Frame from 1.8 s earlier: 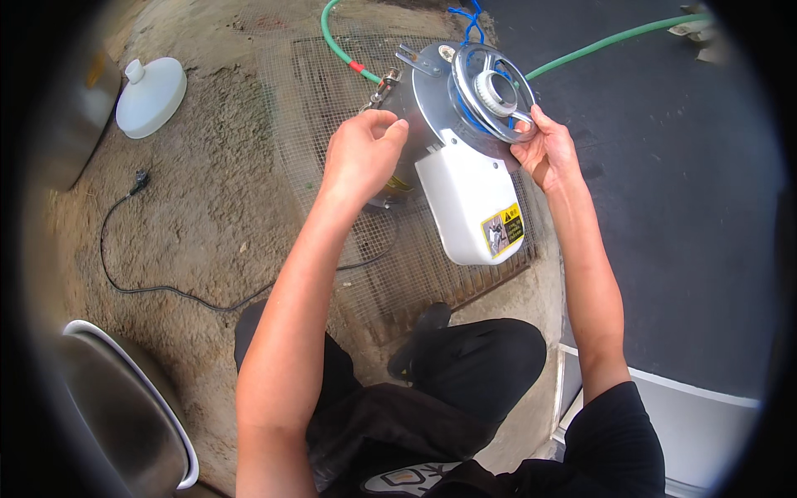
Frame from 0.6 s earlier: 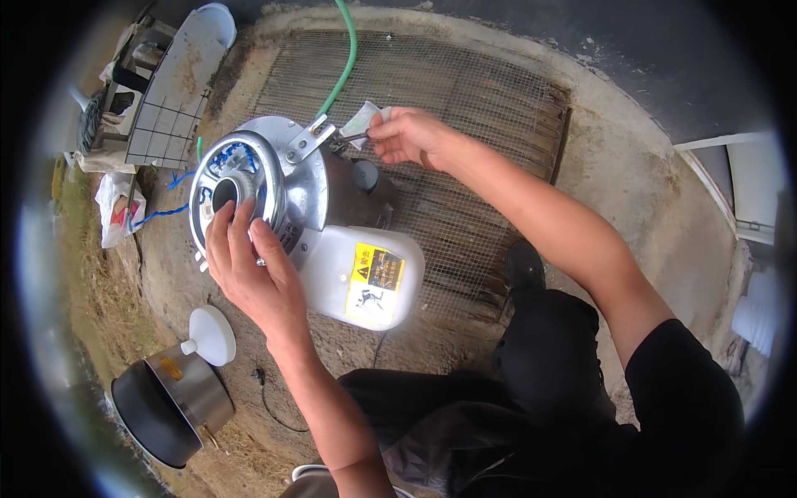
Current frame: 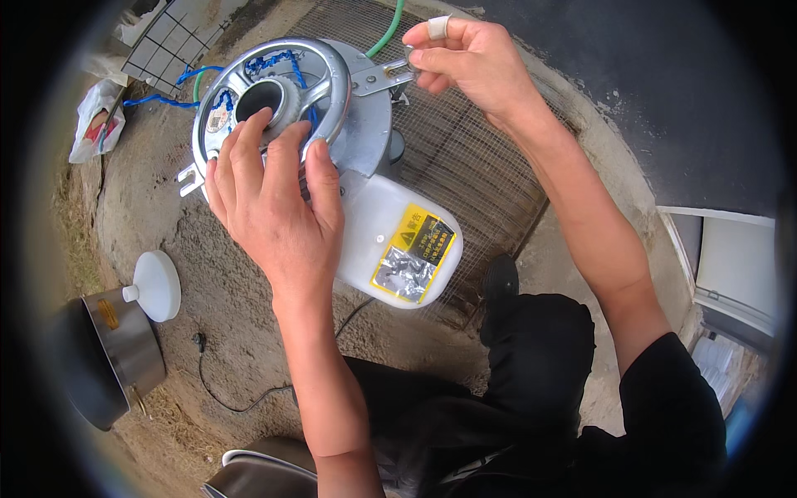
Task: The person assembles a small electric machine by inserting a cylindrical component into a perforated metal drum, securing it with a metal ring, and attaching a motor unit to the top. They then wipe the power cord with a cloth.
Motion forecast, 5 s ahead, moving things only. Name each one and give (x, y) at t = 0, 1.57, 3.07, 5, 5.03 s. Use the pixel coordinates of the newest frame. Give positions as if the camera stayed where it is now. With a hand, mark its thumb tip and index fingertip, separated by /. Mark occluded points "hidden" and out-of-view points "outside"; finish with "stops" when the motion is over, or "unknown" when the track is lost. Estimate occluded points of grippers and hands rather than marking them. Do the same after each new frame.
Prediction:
metal swing bolt with wing nut: (401, 66) (422, 58) (388, 62) hidden hidden
left hand: (317, 146)/(300, 132) (334, 138)/(307, 134) (333, 136)/(307, 130) (230, 200)/(247, 190) (238, 196)/(259, 190)
right hand: (409, 55)/(402, 42) (403, 46)/(407, 42) (376, 26)/(375, 39) (330, 38)/(331, 20) (333, 36)/(332, 19)

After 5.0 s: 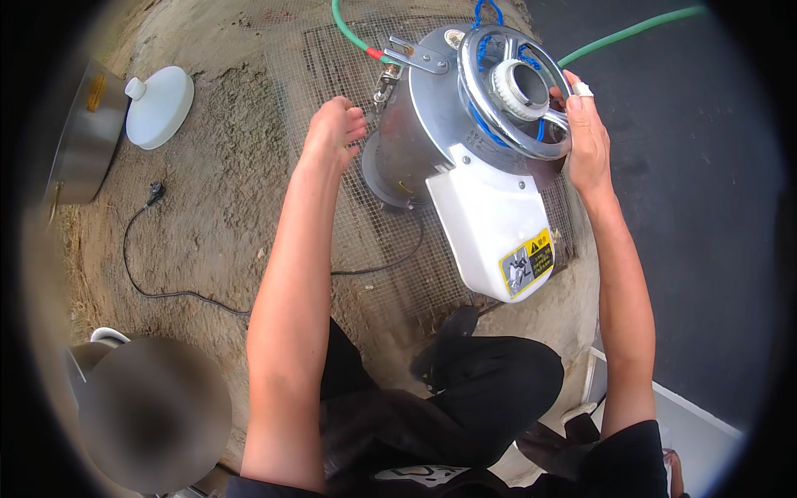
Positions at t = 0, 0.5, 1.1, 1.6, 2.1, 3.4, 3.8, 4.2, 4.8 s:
metal swing bolt with wing nut: (382, 92) (383, 97) (384, 92) (359, 62) (398, 43) (401, 60) stops
left hand: (350, 96)/(361, 108) (377, 100)/(388, 113) (371, 87)/(375, 110) (334, 47)/(341, 55) (404, 32)/(382, 24) (417, 81)/(406, 59) (419, 84)/(410, 61) (420, 81)/(408, 56) (422, 76)/(410, 60)
right hand: (573, 94)/(562, 75) (580, 97)/(563, 76) (583, 98)/(564, 74) (585, 100)/(565, 75) (584, 99)/(567, 73) (416, 61)/(423, 55) (394, 60)/(433, 60) (398, 47)/(438, 47) (419, 41)/(419, 31)

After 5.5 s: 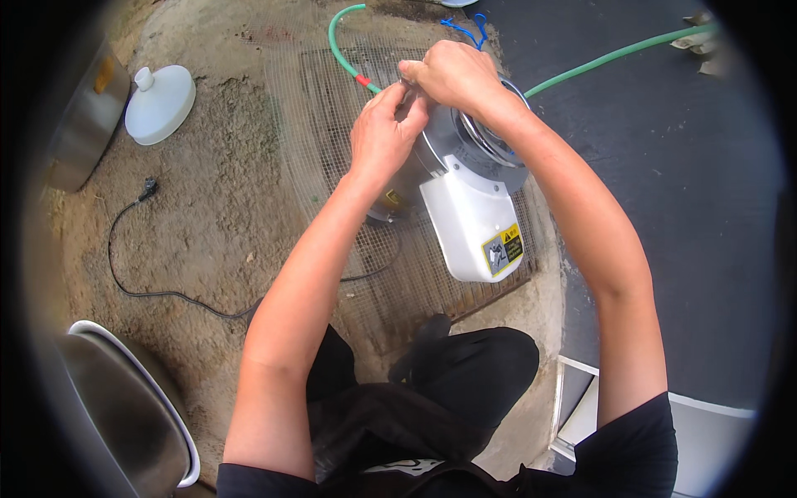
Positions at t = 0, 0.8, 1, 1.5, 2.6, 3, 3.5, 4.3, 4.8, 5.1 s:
metal swing bolt with wing nut: (408, 92) (409, 82) (409, 83) (411, 82) (420, 76) stops
left hand: (425, 104)/(412, 89) (424, 102)/(411, 89) (425, 101)/(410, 95) (419, 104)/(408, 96) (406, 96)/(402, 88) stops
right hand: (401, 68)/(435, 83) (441, 81)/(431, 69) (433, 79)/(430, 68) (431, 78)/(428, 67) (539, 154)/(541, 169) (532, 149)/(540, 165) (538, 169)/(550, 152) (538, 165)/(548, 152) (526, 156)/(544, 159) (529, 150)/(542, 161)

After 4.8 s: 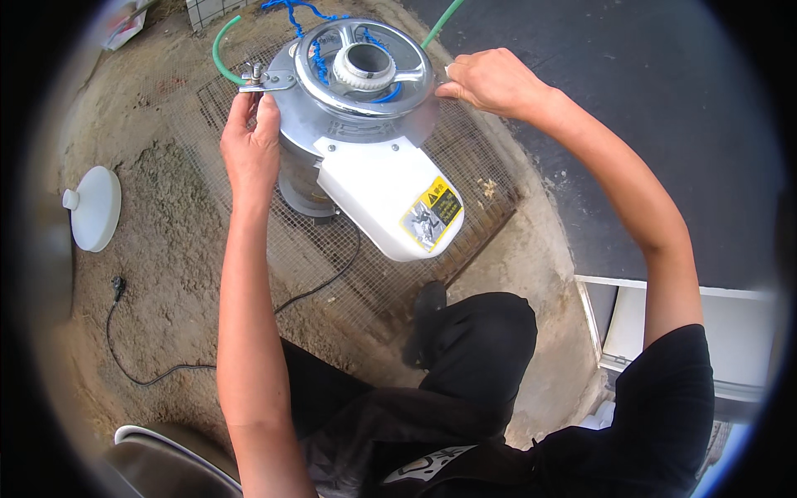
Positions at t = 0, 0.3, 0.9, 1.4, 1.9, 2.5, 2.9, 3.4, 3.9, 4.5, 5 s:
metal swing bolt with wing nut: (254, 73) (254, 73) (254, 73) (254, 73) (254, 73) (254, 73) (254, 73) (254, 73) (254, 73) (259, 91) (255, 84)
left hand: (270, 96)/(265, 88) (270, 95)/(264, 86) (273, 96)/(264, 87) (268, 99)/(261, 87) (278, 114)/(266, 98) (276, 112)/(263, 96) (268, 106)/(262, 90) (268, 108)/(260, 85) (279, 100)/(265, 86) (293, 100)/(265, 89) (288, 94)/(273, 87)
right hand: (434, 91)/(462, 85) (437, 83)/(462, 88) (437, 69)/(453, 92) (460, 106)/(447, 76) (456, 116)/(458, 85) (445, 116)/(461, 89) (437, 108)/(465, 88) (435, 104)/(464, 90) (403, 46)/(440, 46) (254, 71)/(272, 62) (284, 74)/(286, 57)

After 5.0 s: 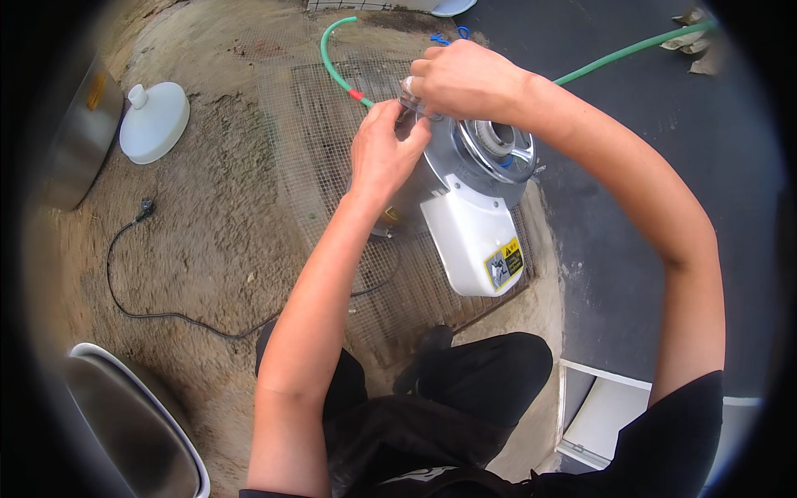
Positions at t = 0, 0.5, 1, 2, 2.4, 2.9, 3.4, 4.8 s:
black power cord with plug: (219, 332) (219, 332) (219, 332) (219, 332) (219, 332) (233, 338) (226, 341) (265, 330)
off-white cloth: (701, 47) (701, 47) hidden hidden hidden hidden hidden (718, 47)
left hand: (423, 122)/(405, 108) (424, 114)/(401, 103) (409, 101)/(366, 104) (403, 104)/(367, 102) (338, 173)/(316, 178) (210, 325)/(209, 320) (200, 337)/(200, 331) (191, 365)/(197, 364)
right hand: (428, 104)/(433, 90) (458, 60)/(460, 80) (507, 116)/(511, 137) (500, 119)/(508, 128) (513, 119)/(515, 130) (531, 118)/(533, 121) (522, 118)/(529, 126) unknown

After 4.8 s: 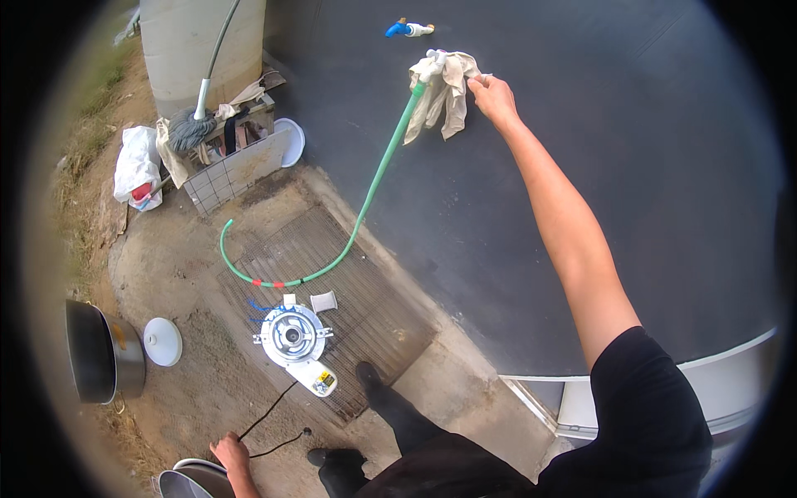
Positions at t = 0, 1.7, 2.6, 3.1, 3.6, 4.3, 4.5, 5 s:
black power cord with plug: (252, 427) (292, 425) (311, 474) (298, 407) (263, 438) (286, 478) (275, 473) (259, 466)
off-white cloth: (453, 87) (299, 450) (315, 427) (322, 453) (330, 455) (334, 434) (338, 423) (282, 438)
left hand: (235, 443)/(237, 443) (297, 461)/(293, 460) (304, 480)/(299, 479) (292, 435)/(309, 444) (243, 424)/(250, 423) (270, 487)/(277, 487) (257, 475)/(263, 477) (254, 435)/(272, 452)
right hand: (467, 84)/(473, 85) (289, 449)/(294, 449) (312, 419)/(313, 419) (319, 458)/(319, 451) (339, 462)/(332, 451) (350, 431)/(339, 429) (348, 422)/(337, 418) (288, 442)/(284, 435)

